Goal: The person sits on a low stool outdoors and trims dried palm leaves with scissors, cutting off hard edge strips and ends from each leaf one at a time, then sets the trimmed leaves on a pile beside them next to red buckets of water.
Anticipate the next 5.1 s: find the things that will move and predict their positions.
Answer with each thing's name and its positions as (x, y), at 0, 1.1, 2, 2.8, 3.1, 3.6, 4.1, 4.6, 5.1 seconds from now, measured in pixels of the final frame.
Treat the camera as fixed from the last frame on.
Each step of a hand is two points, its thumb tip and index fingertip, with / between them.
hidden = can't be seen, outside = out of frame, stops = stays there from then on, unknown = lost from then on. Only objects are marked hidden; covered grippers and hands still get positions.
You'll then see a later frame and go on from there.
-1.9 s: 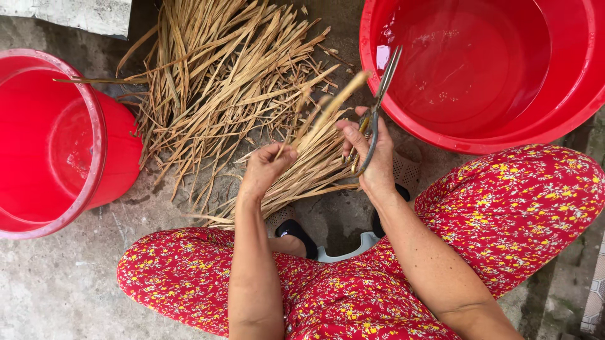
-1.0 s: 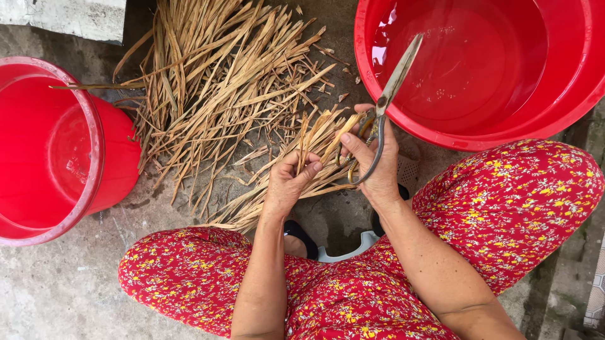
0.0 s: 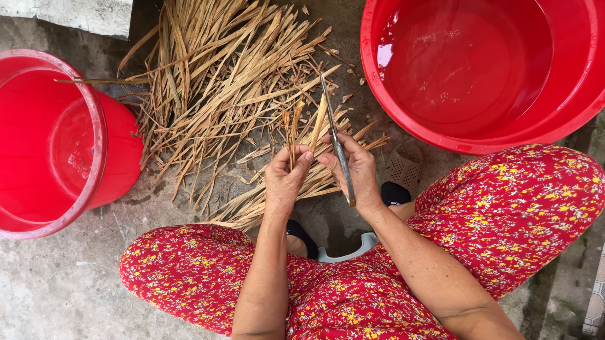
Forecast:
large metal scissors: (336, 139) (375, 116) (495, 144) (348, 150) (395, 92) (336, 144) (318, 151) (343, 129) (350, 120)
small bunch of dried palm leaves: (301, 159) (319, 160) (382, 143) (223, 175) (212, 156) (233, 140) (257, 140) (256, 143) (272, 147)
left hand: (309, 155)/(308, 152) (313, 159)/(308, 150) (243, 159)/(262, 153) (188, 144)/(199, 130) (191, 142)/(223, 131) (240, 144)/(255, 138) (262, 146)/(277, 145) (262, 152)/(276, 150) (276, 164)/(288, 164)
right hand: (321, 158)/(324, 141) (344, 141)/(354, 120) (515, 122)/(502, 133) (344, 175)/(341, 151) (374, 121)/(392, 85) (330, 174)/(335, 130) (313, 180)/(316, 148) (331, 144)/(333, 122) (338, 133)/(339, 123)

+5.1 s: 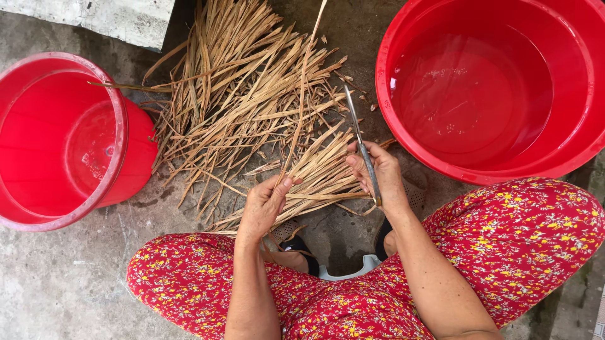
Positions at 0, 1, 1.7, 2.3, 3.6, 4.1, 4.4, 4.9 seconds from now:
large metal scissors: (362, 146) (359, 141) (382, 130) (378, 128) (370, 141) (363, 149) (347, 160) (371, 142)
small bunch of dried palm leaves: (286, 165) (230, 192) (202, 107) hidden hidden hidden hidden hidden
bunch of long dried palm leaves: hidden hidden hidden (296, 188) (284, 171) (328, 181) (327, 177) (322, 178)
left hand: (290, 181)/(300, 182) (235, 196)/(247, 197) (183, 114)/(178, 121) (302, 202)/(303, 172) (286, 181)/(286, 178) (320, 213)/(324, 215) (326, 204)/(316, 164) (322, 189)/(324, 173)
right hand: (350, 158)/(350, 148) (351, 151)/(349, 147) (370, 139)/(368, 134) (366, 140)/(365, 135) (351, 154)/(356, 142) (338, 169)/(340, 149) (325, 178)/(330, 159) (340, 166)/(354, 143)

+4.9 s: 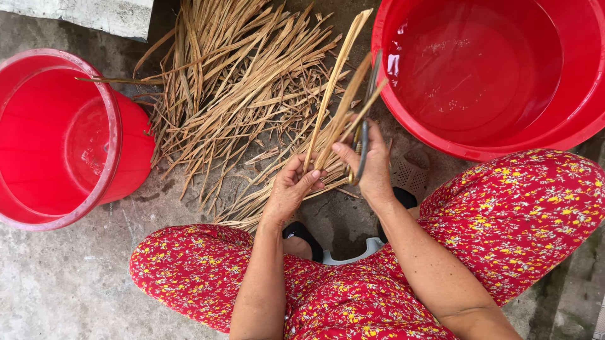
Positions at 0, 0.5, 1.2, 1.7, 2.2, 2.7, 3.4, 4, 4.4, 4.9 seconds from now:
large metal scissors: (365, 119) (362, 123) (402, 103) (354, 128) (382, 116) (382, 114) (389, 111) (334, 143) (334, 140) (353, 129)
bunch of long dried palm leaves: (317, 161) (316, 158) (329, 165) (318, 154) (326, 164) (321, 160) (318, 163) (301, 161) (307, 160) (309, 165)
left hand: (318, 171)/(319, 155) (320, 177)/(316, 168) (315, 185)/(320, 183) (315, 179)/(321, 173) (319, 186)/(331, 179) (317, 175)/(322, 174) (322, 178)/(327, 171) (307, 167)/(312, 160) (314, 167)/(320, 163) (315, 171)/(322, 168)
right hand: (334, 147)/(348, 121) (329, 153)/(341, 125) (361, 132)/(379, 105) (330, 153)/(340, 125) (355, 144)/(352, 122) (347, 144)/(352, 125) (351, 141)/(368, 113) (313, 168)/(335, 132) (317, 163)/(340, 135) (332, 151)/(342, 131)

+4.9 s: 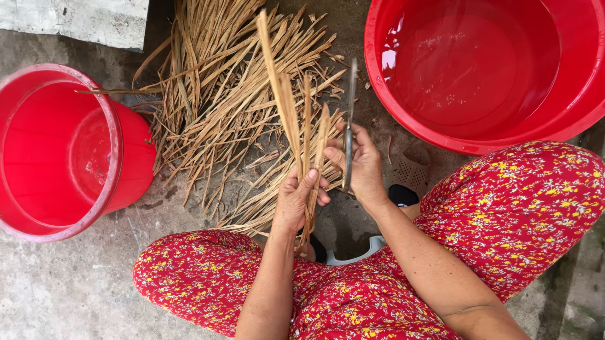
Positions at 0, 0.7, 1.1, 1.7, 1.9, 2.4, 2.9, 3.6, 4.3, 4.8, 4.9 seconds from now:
large metal scissors: (349, 127) (365, 114) (345, 133) (357, 118) (363, 115) (385, 106) (348, 131) (338, 140) (318, 147) (356, 123) (334, 135)
bunch of long dried palm leaves: (306, 165) (335, 161) (327, 164) (332, 172) (333, 176) (318, 173) (309, 167) (315, 173) (340, 182) (352, 180) (328, 157)
left hand: (313, 171)/(320, 168) (332, 186)/(342, 184) (316, 144)/(321, 130) (331, 153)/(325, 146) (341, 166)/(339, 161) (335, 159)/(327, 142) (310, 146)/(312, 144) (315, 146)/(320, 144) (350, 184)/(368, 167) (317, 192)/(325, 172) (281, 137)/(305, 130)
right hand: (328, 151)/(338, 130) (342, 142)/(355, 113) (327, 153)/(338, 124) (337, 143)/(354, 114) (343, 140)/(356, 114) (355, 131)/(372, 109) (332, 149)/(342, 122) (323, 154)/(328, 141) (341, 154)/(317, 157) (334, 166)/(333, 136) (325, 167)/(324, 132)

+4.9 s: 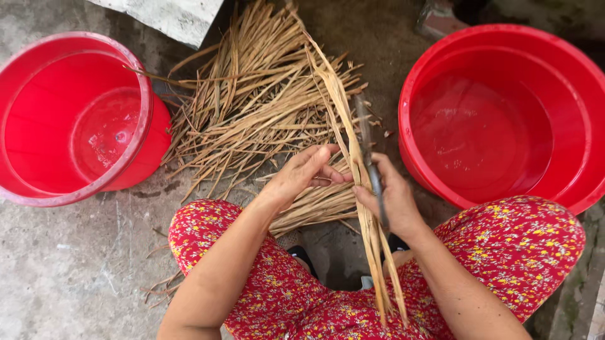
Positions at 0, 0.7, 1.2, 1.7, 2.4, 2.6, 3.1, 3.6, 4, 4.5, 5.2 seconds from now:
large metal scissors: (370, 162) (326, 186) (380, 128) (365, 143) (387, 131) (400, 123) (396, 127) (389, 136) (428, 117) (441, 126) (416, 131)
bunch of long dried palm leaves: (360, 179) (283, 104) (284, 116) (292, 128) (297, 144) (298, 147) (299, 155) (289, 157) (184, 109) (246, 129) hidden
left hand: (327, 152)/(342, 153) (282, 72)/(296, 65) (294, 109)/(311, 109) (301, 129)/(314, 135) (301, 153)/(314, 160) (301, 156)/(313, 163) (307, 159)/(317, 167) (315, 158)/(316, 150) (127, 58)/(163, 65) (207, 125)/(207, 132) (297, 211)/(289, 205)
right hand: (356, 188)/(361, 158) (334, 206)/(328, 173) (366, 156)/(374, 122) (355, 157)/(355, 144) (373, 140)/(373, 138) (386, 133)/(381, 127) (375, 141)/(380, 130) (369, 155)/(376, 140) (403, 129)/(407, 121) (414, 128)/(418, 123) (390, 135)/(399, 124)

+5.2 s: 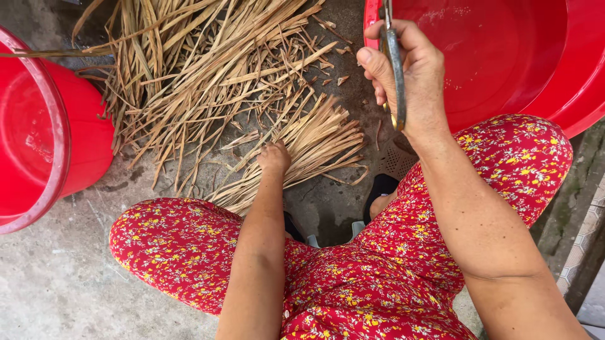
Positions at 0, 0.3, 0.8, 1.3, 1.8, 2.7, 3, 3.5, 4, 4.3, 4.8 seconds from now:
large metal scissors: (389, 40) (384, 34) (390, 11) (351, 42) (348, 68) (354, 65) (332, 77) (330, 81) (330, 81) stops
bunch of broad dried palm leaves: (276, 153) (280, 132) (276, 82) (300, 112) (256, 105) (251, 107) (250, 106) (249, 108) (247, 106) (253, 110) (248, 107)
left hand: (288, 148)/(279, 143) (287, 127)/(279, 126) (274, 96)/(273, 91) (305, 115)/(309, 101) (260, 108)/(272, 103) (254, 106)/(262, 97) (253, 103)/(261, 94) (255, 105)/(261, 96) (248, 102)/(258, 95) (258, 107)/(265, 98) (252, 106)/(257, 95)
right hand: (360, 52)/(369, 34) (354, 51)/(364, 32) (354, 42)/(366, 14) (321, 83)/(326, 49) (332, 101)/(332, 56) (332, 96)/(335, 66) (324, 120)/(330, 64) (321, 122)/(328, 77) (323, 118)/(327, 84) (320, 123)/(329, 80) (326, 115)/(332, 85)

